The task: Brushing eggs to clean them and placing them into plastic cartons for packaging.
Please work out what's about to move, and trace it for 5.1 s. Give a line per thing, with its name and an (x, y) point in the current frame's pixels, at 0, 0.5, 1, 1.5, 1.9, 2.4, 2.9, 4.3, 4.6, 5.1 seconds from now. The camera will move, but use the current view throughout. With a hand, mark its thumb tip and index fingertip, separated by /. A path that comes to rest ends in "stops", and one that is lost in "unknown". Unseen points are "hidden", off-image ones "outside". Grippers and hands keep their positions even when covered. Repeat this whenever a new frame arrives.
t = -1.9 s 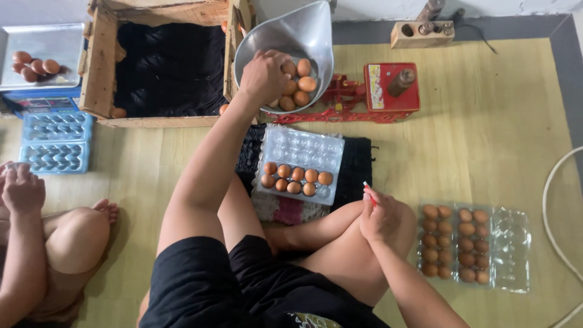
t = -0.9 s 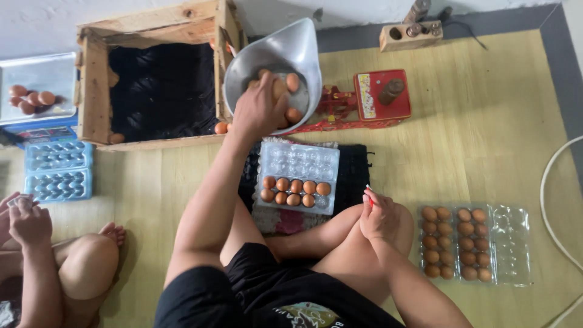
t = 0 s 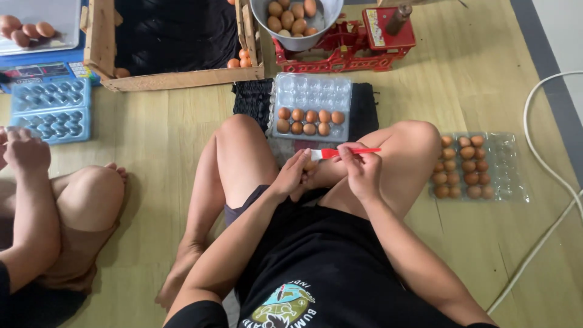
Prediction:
red brush with white bristles: (342, 152) (350, 144) (339, 135) (339, 136) (343, 136) (339, 130) (337, 130) (342, 126) stops
brown egg: (310, 165) (314, 158) (305, 149) (309, 150) (312, 147) (308, 152) (309, 149) (313, 140) stops
left hand: (311, 152)/(318, 155) (311, 149)/(321, 152) (305, 142)/(311, 146) (308, 143)/(312, 144) (311, 134)/(315, 147) (307, 138)/(313, 145) (307, 136)/(316, 148) (323, 147)/(316, 130) (325, 153)/(320, 134) (326, 154)/(319, 134)
right hand: (341, 147)/(338, 146) (351, 137)/(344, 141) (341, 131)/(336, 133) (338, 131)/(331, 134) (343, 130)/(336, 134) (342, 124)/(333, 129) (337, 125)/(328, 129) (342, 122)/(334, 125) (338, 125)/(330, 133) (339, 120)/(332, 125)

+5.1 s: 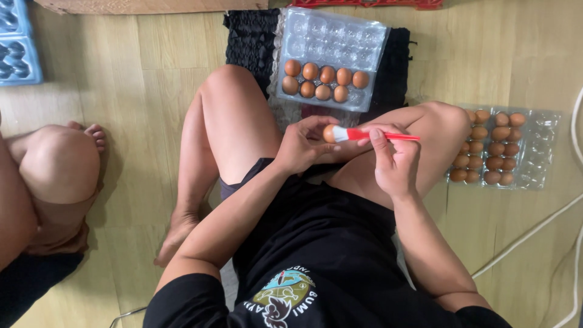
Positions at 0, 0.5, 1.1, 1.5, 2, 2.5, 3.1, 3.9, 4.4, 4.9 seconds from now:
left hand: (344, 152)/(339, 122) (337, 141)/(336, 111) (334, 138)/(337, 117) (337, 140)/(340, 119) (334, 137)/(336, 119) (331, 135)/(336, 116) (329, 133)/(335, 117) (331, 131)/(335, 112) (333, 135)/(333, 117) (337, 138)/(340, 117)

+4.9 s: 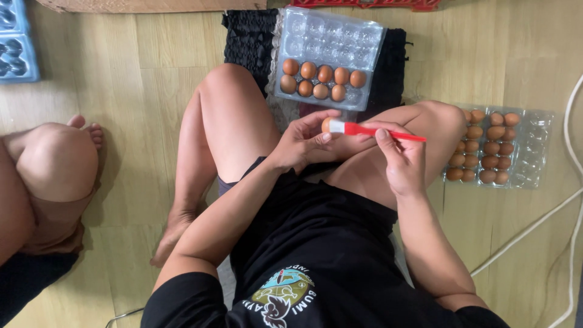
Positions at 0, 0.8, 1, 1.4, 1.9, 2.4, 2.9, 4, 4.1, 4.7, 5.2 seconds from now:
red brush with white bristles: (376, 132) (377, 131) (380, 130) (375, 137) (381, 130) (376, 138) (383, 126) (398, 127) (394, 130) (389, 125) (384, 128)
left hand: (333, 135)/(337, 114) (328, 134)/(329, 113) (329, 133)/(331, 113) (329, 131)/(330, 111) (329, 134)/(329, 114) (330, 129)/(334, 110) (331, 126)/(332, 110) (337, 125)/(339, 109) (336, 125)/(339, 108) (332, 125)/(333, 104) (327, 125)/(324, 108)
right hand: (377, 127)/(363, 123) (375, 126)/(364, 121) (378, 125)/(368, 121) (373, 131)/(358, 129) (383, 128)/(370, 122) (375, 132)/(361, 130) (384, 121)/(372, 117) (396, 124)/(385, 118) (391, 124)/(379, 120) (387, 120)/(374, 116) (383, 125)/(370, 119)

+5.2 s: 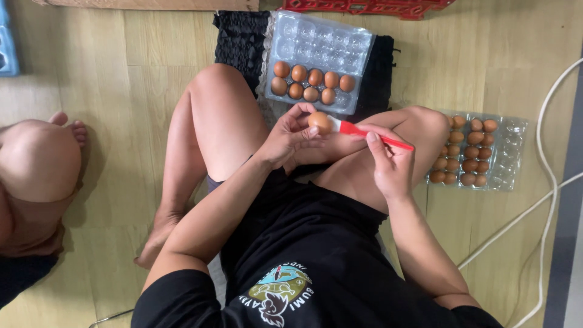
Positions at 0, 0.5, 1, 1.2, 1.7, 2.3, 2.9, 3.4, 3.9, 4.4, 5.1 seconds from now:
red brush with white bristles: (371, 135) (368, 136) (363, 139) (364, 141) (363, 139) (354, 146) (358, 145) (348, 147) (354, 141) (358, 136) (370, 133)
left hand: (316, 129)/(314, 113) (317, 125)/(323, 111) (319, 127)/(321, 114) (316, 125)/(321, 112) (313, 121)/(324, 111) (310, 117)/(322, 114) (314, 124)/(322, 111) (311, 120)/(324, 109) (311, 120)/(321, 105) (304, 116)/(314, 105) (312, 122)/(326, 113)
right hand: (370, 131)/(358, 126) (367, 134)/(356, 128) (365, 134)/(353, 130) (361, 137)/(348, 134) (363, 137)/(353, 129) (354, 146)/(346, 138) (355, 142)/(346, 137) (342, 144)/(332, 142) (353, 139)/(344, 134) (357, 135)/(348, 126) (368, 131)/(359, 125)

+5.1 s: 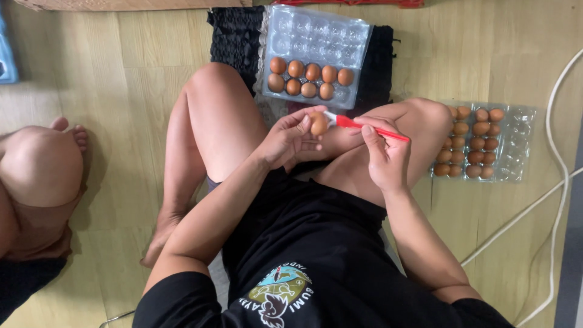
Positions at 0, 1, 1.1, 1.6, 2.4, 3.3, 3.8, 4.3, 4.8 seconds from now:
red brush with white bristles: (366, 128) (443, 152) (448, 164) (428, 192) (409, 202) (408, 216) (414, 220) (417, 220) (411, 210)
brown egg: (317, 123) (330, 111) (338, 104) (339, 97) (341, 88) stops
left hand: (309, 118)/(323, 109) (338, 120)/(330, 101) (342, 113)/(340, 94) (342, 104)/(343, 88) (261, 79)/(234, 64) unknown
right hand: (364, 126)/(355, 120) (444, 155)/(442, 139) (450, 169)/(451, 155) (428, 190)/(425, 180) (406, 225)/(409, 201) (402, 236)/(405, 221) (406, 233)/(406, 220) (409, 234)/(409, 220) (405, 229)/(402, 214)

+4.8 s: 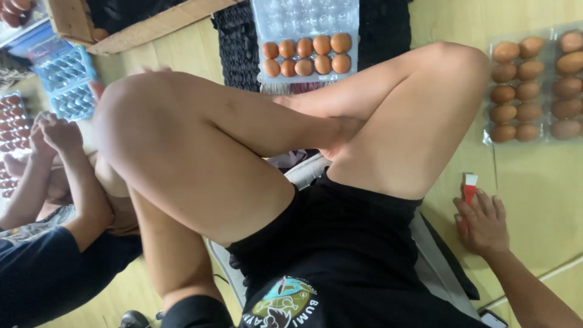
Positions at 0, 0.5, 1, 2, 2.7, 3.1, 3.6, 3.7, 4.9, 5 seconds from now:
red brush with white bristles: (468, 195) (468, 191) (472, 191) (389, 19) (359, 34) (345, 42) (329, 53) (325, 53) (308, 39) (308, 39)
left hand: (87, 46)/(146, 46) (68, 75)/(115, 65) (145, 115)/(162, 104) (74, 95)/(85, 80) (135, 100)/(131, 102) (283, 76)/(277, 58) (294, 74)/(290, 66) (288, 69)/(289, 67) (291, 56)/(289, 48) (287, 51)/(286, 48)
right hand: (459, 219)/(456, 200) (458, 219)/(456, 200) (455, 219)/(457, 198) (373, 8)/(368, 14) (359, 51)/(364, 45) unknown

